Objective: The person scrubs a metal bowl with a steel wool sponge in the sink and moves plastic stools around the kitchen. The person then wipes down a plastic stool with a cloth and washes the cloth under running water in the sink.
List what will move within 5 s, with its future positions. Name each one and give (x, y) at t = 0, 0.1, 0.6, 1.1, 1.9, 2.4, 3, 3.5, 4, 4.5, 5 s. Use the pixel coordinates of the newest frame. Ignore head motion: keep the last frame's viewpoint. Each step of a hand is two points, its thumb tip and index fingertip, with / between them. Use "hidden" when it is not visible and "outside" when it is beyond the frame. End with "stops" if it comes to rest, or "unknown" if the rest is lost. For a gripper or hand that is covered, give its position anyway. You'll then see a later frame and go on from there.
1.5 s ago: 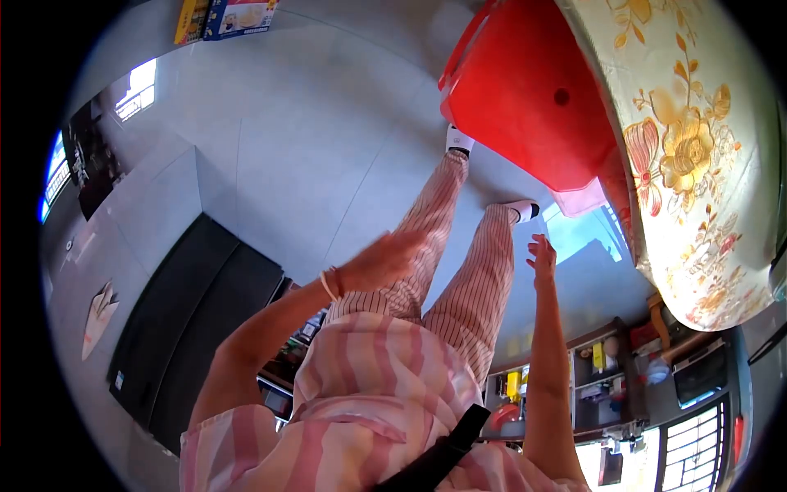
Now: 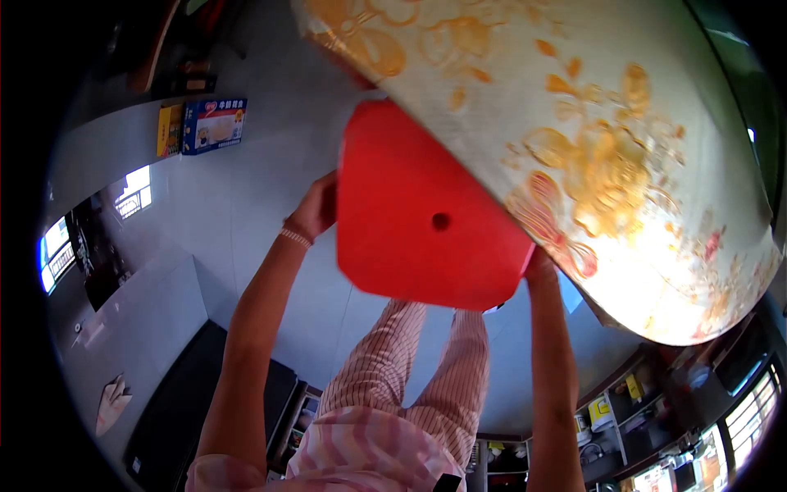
red plastic stool: (424, 212) (403, 230) (327, 303) (397, 437) (560, 465) (562, 469) (546, 463) (549, 450) (544, 443) (541, 438) (541, 432)
left hand: (339, 169)/(357, 169) (307, 194)/(325, 192) (211, 308)/(228, 291) (271, 444)/(289, 424) (586, 478)/(585, 469) (596, 475)/(591, 471) (576, 466)/(571, 462) (577, 455)/(573, 451) (571, 452)/(568, 449) (568, 448)/(565, 447) (571, 446)/(571, 442)
right hand: (546, 217)/(531, 207) (518, 231)/(500, 221) (424, 316)/(412, 298) (470, 467)/(468, 451) (543, 489)/(545, 488) (540, 488)/(544, 487) (535, 482)/(537, 477) (543, 470)/(544, 466) (540, 461)/(541, 457) (537, 459)/(538, 455) (535, 459)/(534, 453)

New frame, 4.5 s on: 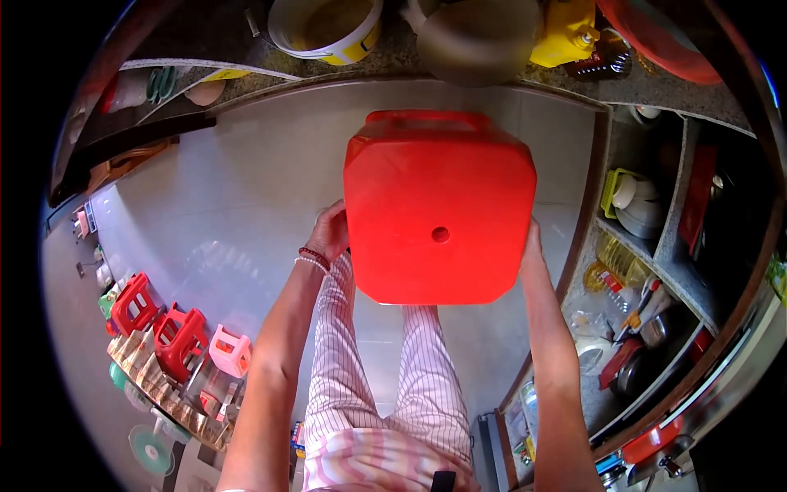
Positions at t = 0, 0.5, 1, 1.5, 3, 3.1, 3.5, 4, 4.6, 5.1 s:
red plastic stool: (439, 212) (437, 200) (422, 177) (422, 177) hidden hidden hidden hidden hidden hidden
left hand: (345, 198)/(360, 197) (302, 238)/(304, 235) (308, 413)/(319, 413) (307, 430)/(315, 427) (309, 465)/(310, 460) (311, 461)/(311, 457) (314, 454)/(314, 449) (310, 465)/(310, 462) (288, 454)/(288, 452) (271, 452)/(272, 451)
right hand: (520, 207)/(503, 205) (506, 229)/(493, 225) (435, 313)/(440, 314) (345, 329)/(351, 325) (237, 414)/(237, 410) (232, 405)/(231, 402) (240, 430)/(239, 427) (250, 449)/(251, 447) (240, 448)/(240, 445) (231, 447)/(232, 445)

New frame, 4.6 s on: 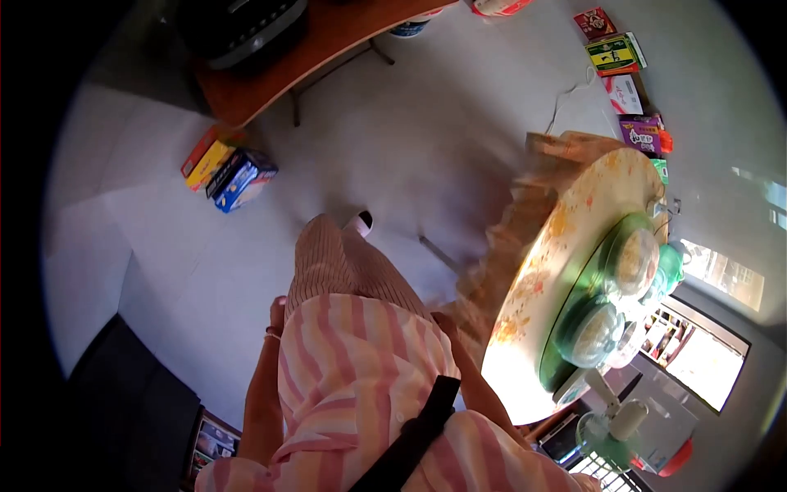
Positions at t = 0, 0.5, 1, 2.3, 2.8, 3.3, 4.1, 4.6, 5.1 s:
red plastic stool with label: hidden hidden (575, 206) (575, 206) (575, 206) (575, 206) (582, 219) (570, 229) (569, 224)
left hand: (284, 297)/(285, 295) (301, 182)/(298, 184) (415, 48)/(410, 52) (556, 25)/(548, 26) (588, 42)/(581, 42) (577, 31)/(569, 30) (590, 38)/(583, 37) stops
right hand: (428, 322)/(427, 320) (462, 223)/(457, 225) (513, 159)/(506, 161) (591, 102)/(583, 103) (620, 139)/(616, 143) (639, 211)/(629, 218) (621, 209)/(618, 213) (613, 227)/(610, 233) (612, 222)/(609, 229)

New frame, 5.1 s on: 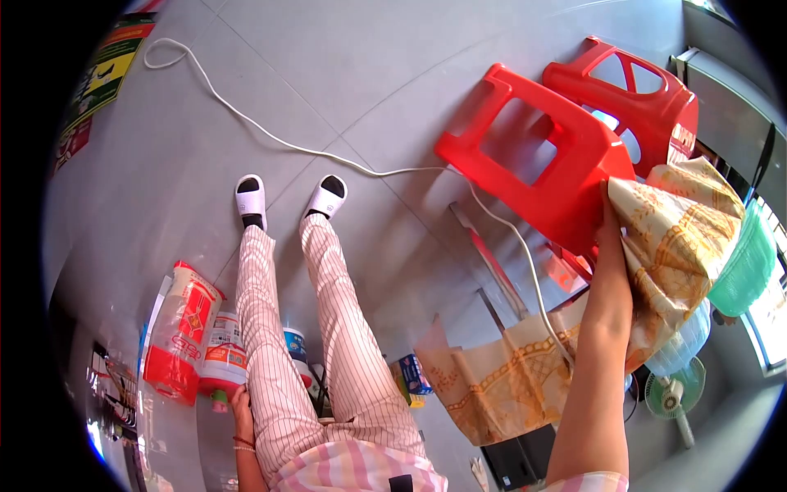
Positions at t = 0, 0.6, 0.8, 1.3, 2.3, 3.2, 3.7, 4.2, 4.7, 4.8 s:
red plastic stool with label: (541, 157) (526, 114) (494, 76) (272, 122) hidden (547, 471) (491, 451) (493, 417) (533, 391) (539, 388)
left hand: (244, 391)/(248, 385) (234, 389)/(238, 382) (223, 389)/(228, 383) unknown
right hand: (598, 185)/(602, 191) (566, 132)/(579, 143) (525, 108)/(554, 118) outside outside (423, 474)/(423, 471) (445, 460)/(445, 456) (471, 460)/(472, 455) (523, 432)/(523, 426) (528, 428)/(528, 422)

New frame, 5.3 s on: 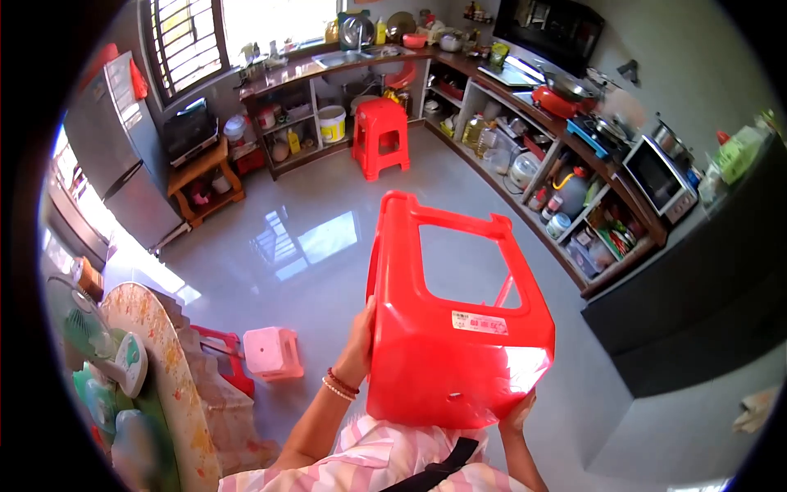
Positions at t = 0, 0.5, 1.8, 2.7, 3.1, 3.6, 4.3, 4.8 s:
red plastic stool with label: (455, 322) (416, 180) (389, 70) (386, 82) (381, 97) (388, 98) (392, 114) (391, 124)
left hand: (367, 299)/(393, 304) (353, 171)/(366, 174) (358, 63)/(366, 66) (355, 57)/(352, 70) (351, 69)/(351, 82) (358, 73)/(355, 80) (365, 94)/(362, 102) (368, 99)/(359, 105)
right hand: (536, 386)/(517, 375) (484, 208)/(470, 213) (422, 73)/(417, 80) (393, 59)/(398, 63) (389, 68)/(390, 71) (400, 75)/(407, 88) (395, 100)/(405, 109) (391, 111)/(394, 116)

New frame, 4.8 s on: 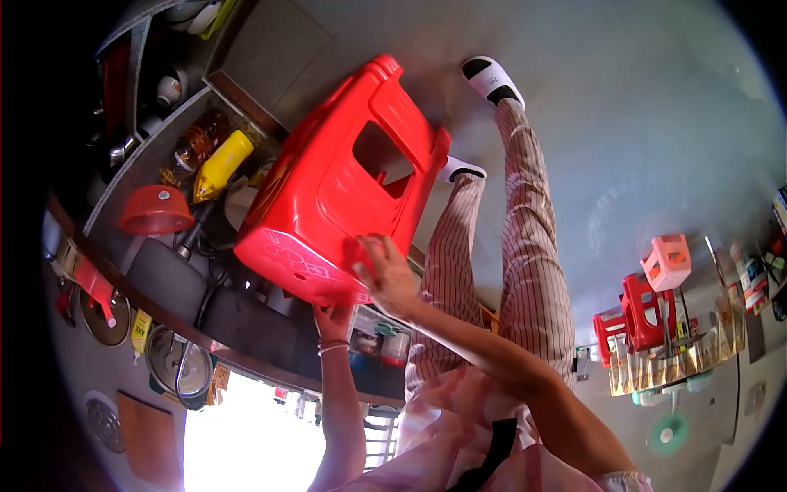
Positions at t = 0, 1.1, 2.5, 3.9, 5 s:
red plastic stool with label: (341, 191) (339, 193) (331, 197) (325, 208) (245, 335)
left hand: (310, 295)/(328, 288) (312, 275)/(288, 274) (336, 268)/(302, 273) (318, 270)/(286, 277) (391, 330)/(401, 320)
right hand: (360, 263)/(364, 234) (398, 217)/(398, 211) (356, 172)/(358, 168) (399, 214)/(402, 211) (251, 337)/(251, 331)

